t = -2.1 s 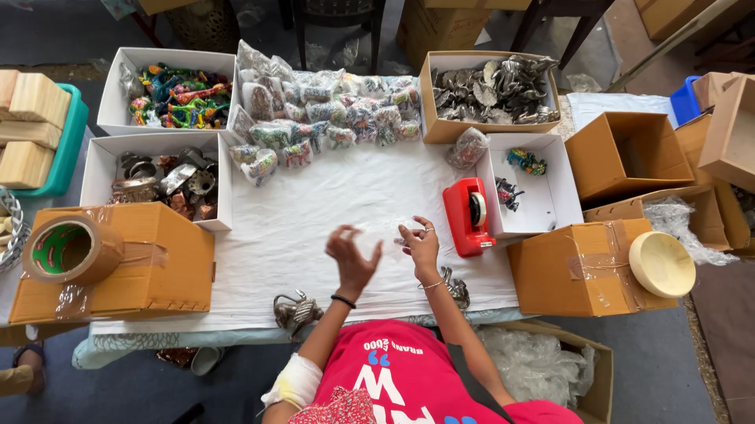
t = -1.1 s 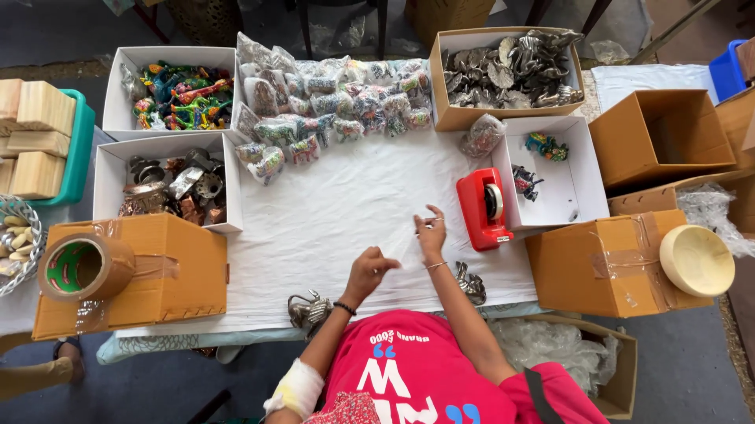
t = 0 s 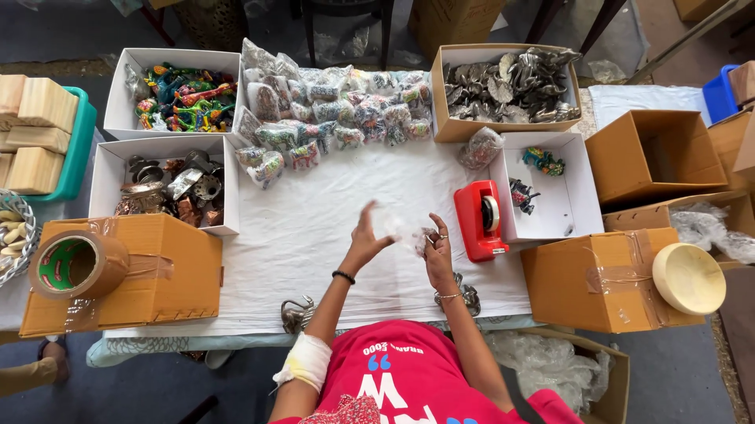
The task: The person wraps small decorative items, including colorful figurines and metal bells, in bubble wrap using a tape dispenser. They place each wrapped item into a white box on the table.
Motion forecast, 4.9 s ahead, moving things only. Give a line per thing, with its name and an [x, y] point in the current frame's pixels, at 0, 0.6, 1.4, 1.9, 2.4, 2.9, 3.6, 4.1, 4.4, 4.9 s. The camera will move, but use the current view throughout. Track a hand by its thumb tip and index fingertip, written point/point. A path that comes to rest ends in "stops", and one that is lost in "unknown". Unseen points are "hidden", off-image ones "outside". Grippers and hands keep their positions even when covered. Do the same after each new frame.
clear bubble wrap sheet: [399, 230] [397, 227] [391, 246] [375, 241] [385, 236] [389, 232] [396, 240] [386, 226] [389, 221] [391, 233]
left hand: [399, 237]/[376, 208] [403, 236]/[405, 230] [377, 243]/[385, 235] [367, 241]/[371, 219] [368, 247]/[355, 237] [372, 251]/[377, 240] [403, 238]/[402, 222] [403, 234]/[396, 216] [404, 234]/[398, 215] [391, 234]/[396, 216]
right hand: [420, 237]/[432, 213] [418, 230]/[420, 202] [416, 219]/[418, 201] [393, 240]/[398, 208] [400, 242]/[421, 215] [406, 248]/[434, 229] [400, 259]/[416, 238] [404, 262]/[414, 246] [433, 242]/[439, 226] [522, 156]/[532, 147]

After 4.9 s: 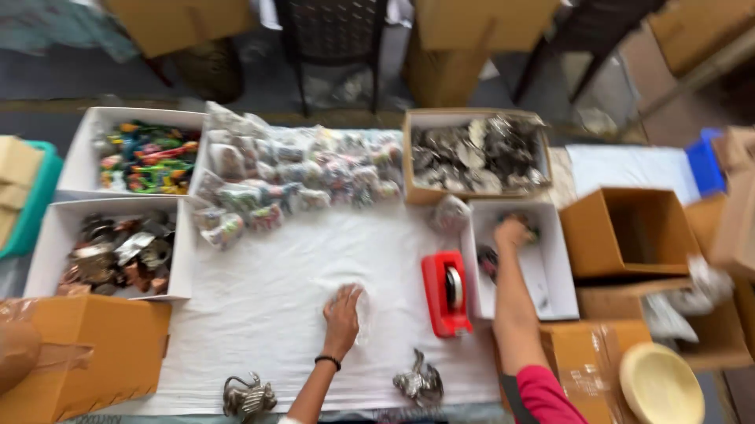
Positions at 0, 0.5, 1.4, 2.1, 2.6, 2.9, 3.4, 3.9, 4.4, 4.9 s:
clear bubble wrap sheet: [352, 309] [356, 306] [346, 309] [364, 318] [366, 313] [361, 312] [360, 318] [354, 318] [358, 316] [365, 314]
teal and yellow elephant figurine: [516, 224] [524, 207] [352, 300] [362, 312] [363, 309] [350, 313] [358, 316] [352, 318] [355, 314] [360, 313]
left hand: [353, 309]/[359, 289] [335, 306]/[306, 298] [334, 296]/[322, 293] [363, 304]/[357, 303] [356, 298]/[359, 298] [335, 329]/[356, 305] [348, 312]/[354, 304] [345, 308]/[357, 299] [347, 316]/[349, 314] [343, 313]/[353, 313]
right hand: [503, 221]/[515, 212] [512, 213]/[537, 205] [350, 304]/[371, 295] [366, 312]/[389, 301] [372, 306]/[393, 296] [375, 297]/[393, 287] [363, 307]/[372, 294] [359, 322]/[357, 315] [365, 326]/[362, 313] [472, 313]/[480, 305]

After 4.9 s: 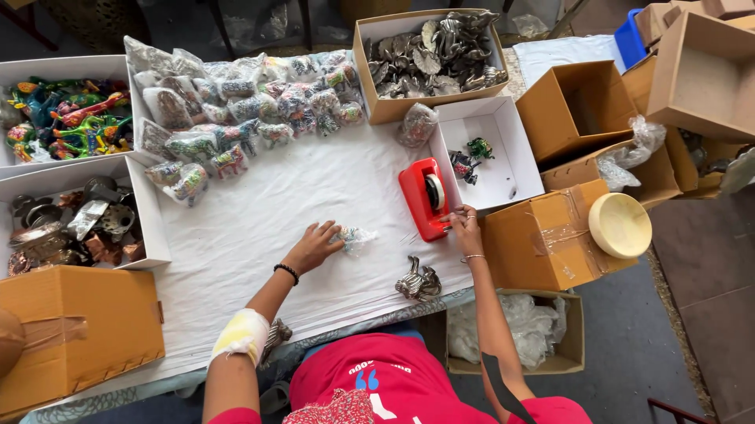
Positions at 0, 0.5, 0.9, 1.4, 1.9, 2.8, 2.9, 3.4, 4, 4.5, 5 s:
clear bubble wrap sheet: [354, 240] [348, 225] [343, 229] [342, 229] [349, 236] [347, 244] [349, 242] [358, 239] [346, 247] stops
left hand: [332, 245]/[341, 242] [340, 241]/[338, 235] [338, 243]/[337, 238] [337, 243]/[330, 237] [351, 248]/[338, 232] [352, 249]/[352, 237] [356, 248]/[353, 236] [361, 249]/[357, 234] [347, 246]/[355, 237] [343, 242]/[350, 237] [340, 242]/[343, 236]
right hand: [452, 215]/[458, 206] [458, 235]/[469, 227] [344, 232]/[356, 220] [345, 248]/[367, 236] [365, 242]/[379, 230] [351, 251]/[358, 232] [353, 246]/[365, 229] [360, 237]/[367, 224] [353, 260]/[358, 237] [450, 221]/[460, 212] [447, 242]/[465, 229]

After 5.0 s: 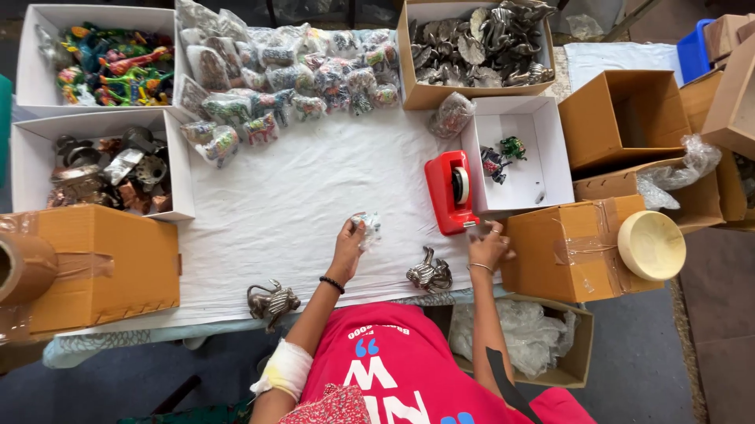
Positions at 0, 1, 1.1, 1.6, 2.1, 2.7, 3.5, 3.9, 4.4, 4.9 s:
right hand: [469, 235]/[489, 225] [396, 224]/[405, 216] [394, 239]/[407, 218] [376, 251]/[377, 239] [374, 253]/[370, 249] [377, 231]/[389, 211] [472, 209]/[482, 198] [479, 233]/[492, 219] [376, 224]/[395, 192] [381, 224]/[406, 184]

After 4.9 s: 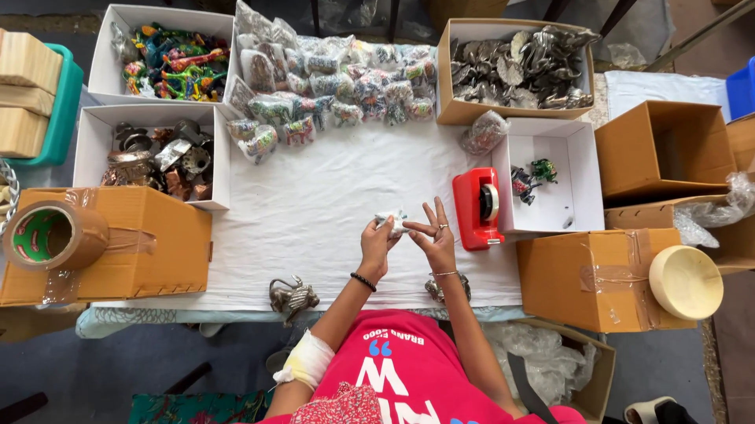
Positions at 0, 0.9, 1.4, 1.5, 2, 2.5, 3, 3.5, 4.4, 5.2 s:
clear bubble wrap sheet: [392, 221] [396, 224] [406, 219] [406, 217] [389, 225] [369, 228] [387, 227] [394, 231] [388, 234] [393, 237]
teal and yellow elephant figurine: [392, 221] [396, 224] [406, 219] [406, 217] [389, 225] [369, 228] [387, 227] [394, 231] [388, 234] [393, 237]
left hand: [391, 217]/[392, 218] [398, 218]/[400, 219] [402, 221]/[404, 210] [400, 220]/[403, 208] [381, 210]/[396, 204] [360, 205]/[391, 201] [371, 209]/[381, 211] [388, 215]/[390, 214] [393, 220]/[395, 221] [396, 224]/[392, 219]
right hand: [408, 231]/[437, 196] [401, 229]/[436, 189] [429, 207]/[435, 193] [406, 217]/[428, 191] [471, 219]/[486, 202] [487, 227]/[500, 213] [498, 255]/[512, 238] [423, 247]/[442, 213] [394, 240]/[416, 192] [396, 236]/[422, 192]

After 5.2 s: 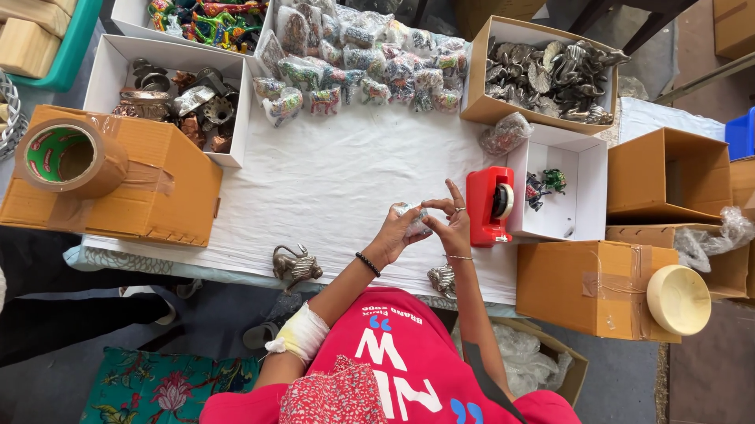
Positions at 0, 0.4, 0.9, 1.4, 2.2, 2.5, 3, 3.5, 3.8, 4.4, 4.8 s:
clear bubble wrap sheet: [412, 220] [412, 218] [408, 214] [403, 212] [393, 205] [386, 187] [317, 82] [316, 51] [314, 50] [326, 56] [326, 56]
teal and yellow elephant figurine: [412, 220] [412, 218] [408, 214] [403, 212] [393, 205] [386, 187] [317, 82] [316, 51] [314, 50] [326, 56] [326, 56]
left hand: [417, 207]/[410, 204] [415, 208]/[404, 202] [416, 212]/[402, 201] [407, 217]/[398, 199] [385, 191]/[389, 191] [383, 178]/[382, 173] [316, 77]/[313, 66] [309, 40]/[309, 32] [301, 32]/[300, 27] [255, 56]/[223, 48] [231, 31]/[229, 41]
right hand: [419, 218]/[449, 179] [422, 212]/[443, 182] [418, 208]/[440, 184] [424, 199]/[431, 183] [406, 202]/[418, 185] [402, 211]/[415, 192] [405, 209]/[416, 188] [403, 213]/[413, 193] [403, 211]/[412, 191] [409, 217]/[419, 195] [411, 219]/[420, 196]

